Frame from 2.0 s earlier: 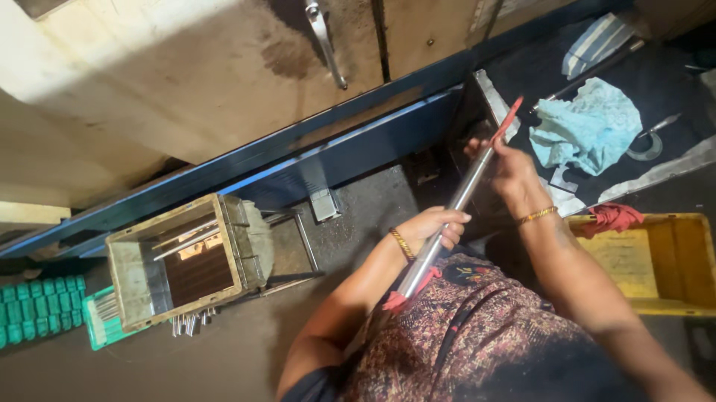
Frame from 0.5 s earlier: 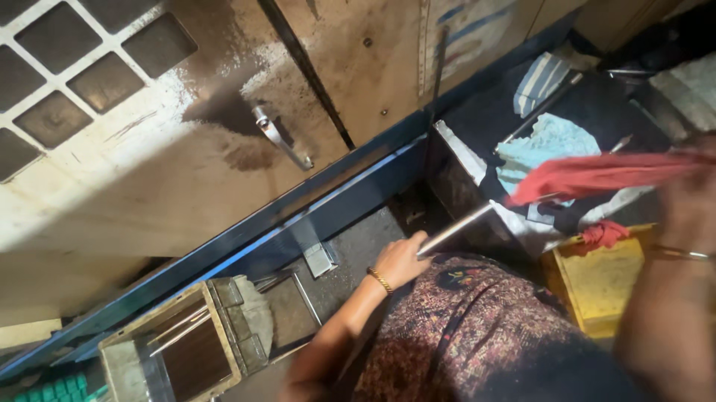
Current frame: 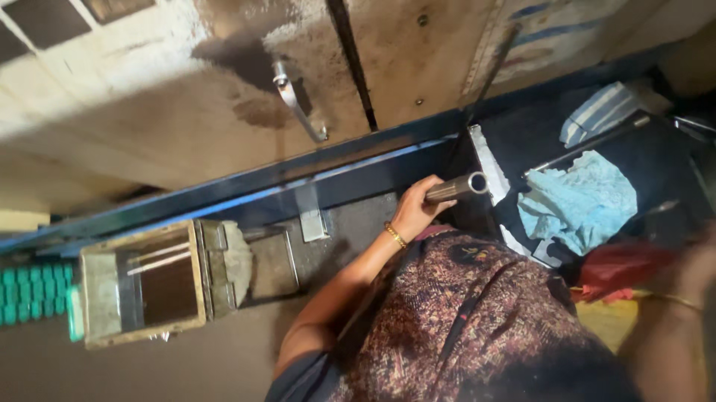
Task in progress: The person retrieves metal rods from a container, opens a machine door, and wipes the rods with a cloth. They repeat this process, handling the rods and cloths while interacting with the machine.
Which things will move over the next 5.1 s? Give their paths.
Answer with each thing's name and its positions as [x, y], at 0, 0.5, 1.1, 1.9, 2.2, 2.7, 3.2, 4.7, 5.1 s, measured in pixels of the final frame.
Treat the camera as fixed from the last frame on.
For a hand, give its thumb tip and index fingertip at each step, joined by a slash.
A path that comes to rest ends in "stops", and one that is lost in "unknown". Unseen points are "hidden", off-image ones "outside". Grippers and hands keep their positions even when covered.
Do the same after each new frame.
shiny steel tube: [450, 190] [440, 187] [403, 232] [405, 250] [409, 242] [413, 243] [413, 251] [402, 226] [405, 237]
long red cloth: [626, 268] [641, 200] [586, 246] stops
left hand: [455, 202]/[443, 192] [454, 176]/[443, 180] [409, 222]/[405, 223] [405, 250]/[402, 243] [426, 246]/[419, 235] [444, 236]/[441, 225] [436, 245]/[430, 223] [379, 211]/[384, 206] [411, 213]/[417, 208]
right hand: [689, 223]/[681, 224] [628, 212]/[629, 212] [462, 225]/[453, 212] [424, 265]/[409, 242] [412, 258]/[402, 233] [402, 267]/[394, 240] [407, 274]/[397, 246] [420, 245]/[403, 229] [405, 256]/[389, 234]

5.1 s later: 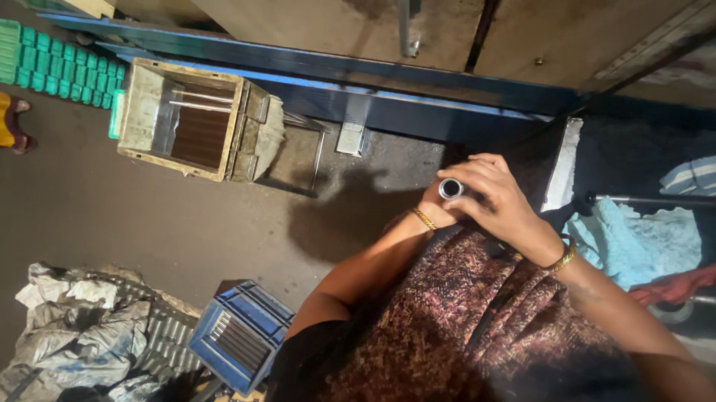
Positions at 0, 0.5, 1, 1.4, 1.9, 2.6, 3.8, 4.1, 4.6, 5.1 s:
shiny steel tube: [451, 189] [457, 180] [433, 170] [437, 173] [435, 201] [365, 181] [205, 134] [209, 132] [208, 134] [175, 116]
left hand: [466, 170]/[474, 168] [449, 161]/[458, 164] [423, 145]/[429, 151] [438, 148]/[444, 154] [447, 165]/[468, 171] [388, 174]/[401, 179] [230, 126]/[232, 139] [239, 125]/[235, 141] [251, 126]/[234, 142] [223, 101]/[215, 103]
right hand: [447, 205]/[444, 175] [454, 195]/[450, 168] [460, 218]/[447, 202] [444, 230]/[424, 212] [438, 217]/[428, 189] [398, 215]/[381, 191] [392, 148]/[383, 135] [402, 144]/[401, 135] [387, 143]/[386, 131] [378, 150]/[377, 135]

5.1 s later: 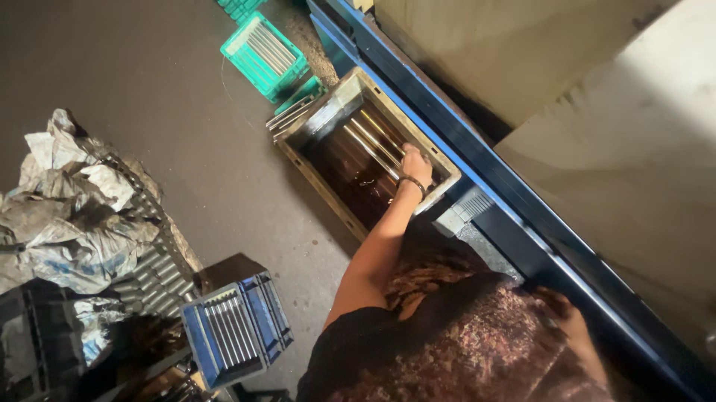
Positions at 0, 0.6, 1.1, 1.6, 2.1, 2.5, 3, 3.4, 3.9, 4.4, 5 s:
left hand: [424, 153]/[414, 148] [447, 153]/[433, 150] [505, 179]/[505, 168] outside [709, 230]/[690, 223] [713, 215]/[693, 212] [709, 205]/[696, 199] [710, 204]/[690, 200] [701, 210]/[681, 207] [707, 214]/[685, 215] [711, 216]/[689, 216]
right hand: [534, 298]/[536, 280] [542, 304]/[542, 286] [569, 321]/[572, 307] [596, 367]/[601, 354] outside outside outside outside outside outside outside

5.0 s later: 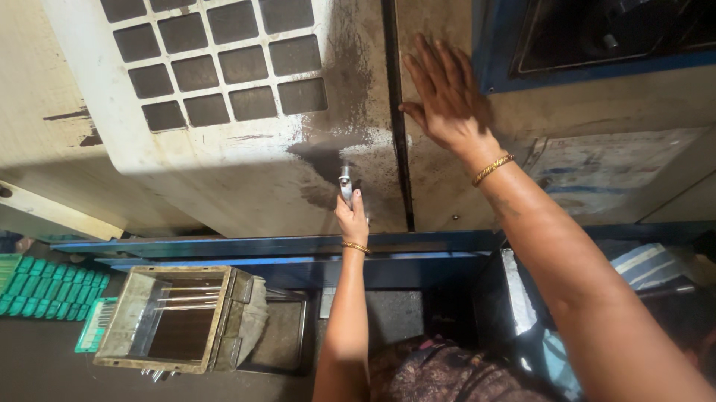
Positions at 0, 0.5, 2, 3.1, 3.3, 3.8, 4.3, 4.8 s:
right hand: [398, 110]/[410, 53] [397, 108]/[412, 52] [397, 104]/[412, 67] [398, 106]/[413, 68] [400, 107]/[413, 68] [399, 106]/[414, 68] [399, 105]/[412, 69] [400, 102]/[411, 62]

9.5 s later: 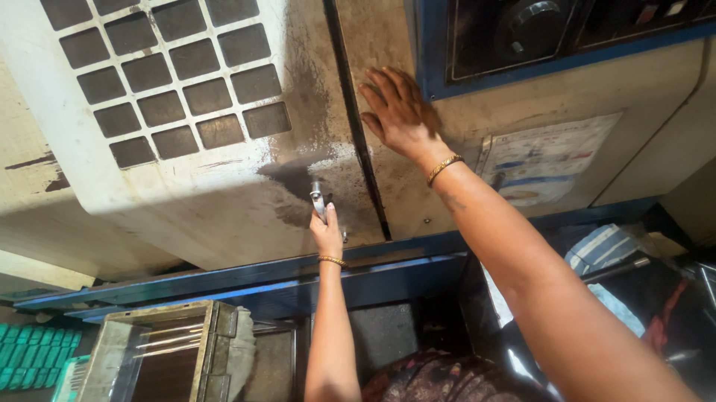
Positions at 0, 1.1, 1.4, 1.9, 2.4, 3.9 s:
right hand: [360, 116]/[363, 85] [362, 119]/[364, 90] [360, 117]/[358, 80] [361, 118]/[355, 77] [361, 119]/[351, 76] [361, 116]/[363, 71]

